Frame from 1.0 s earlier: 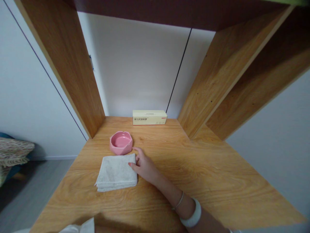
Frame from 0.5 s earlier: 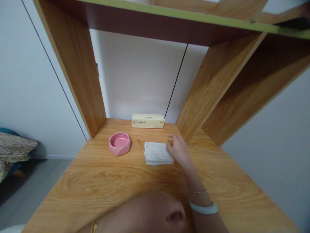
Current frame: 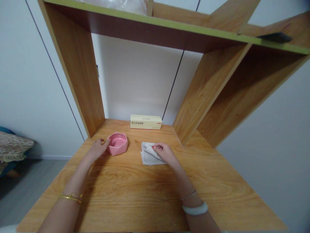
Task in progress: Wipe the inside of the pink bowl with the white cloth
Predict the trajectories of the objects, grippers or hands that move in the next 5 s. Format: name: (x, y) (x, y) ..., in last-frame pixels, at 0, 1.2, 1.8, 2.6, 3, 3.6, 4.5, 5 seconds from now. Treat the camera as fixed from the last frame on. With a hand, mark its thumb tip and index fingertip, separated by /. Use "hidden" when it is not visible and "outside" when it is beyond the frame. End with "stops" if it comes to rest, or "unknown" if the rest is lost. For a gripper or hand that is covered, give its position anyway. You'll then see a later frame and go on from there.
pink faceted bowl: hidden (145, 151) (143, 147) (144, 148) (146, 145) (146, 145) (147, 143) (146, 147)
white cloth: (153, 154) (154, 154) (151, 155) (152, 157) (152, 158) (151, 160) stops
right hand: (153, 148)/(153, 151) (152, 147)/(150, 140) (151, 145)/(156, 136) stops

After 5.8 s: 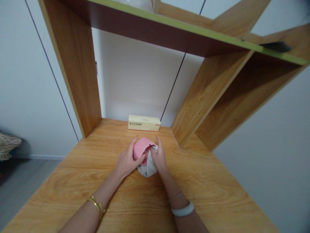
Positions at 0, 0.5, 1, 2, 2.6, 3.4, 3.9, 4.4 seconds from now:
pink faceted bowl: (144, 150) (141, 150) (145, 144) (141, 149) (146, 145) (143, 147) (124, 138) (150, 138)
left hand: (143, 155)/(135, 138) (140, 155)/(135, 141) (144, 155)/(134, 138) (140, 154)/(134, 139) (144, 156)/(134, 137) (142, 155)/(136, 140) (121, 140)/(124, 147) (136, 146)/(135, 139)
right hand: (152, 147)/(156, 137) (151, 146)/(159, 137) (151, 146)/(154, 138) (151, 147)/(157, 136) (152, 145)/(156, 137) (151, 146)/(158, 136) (137, 157)/(144, 139) (159, 139)/(155, 137)

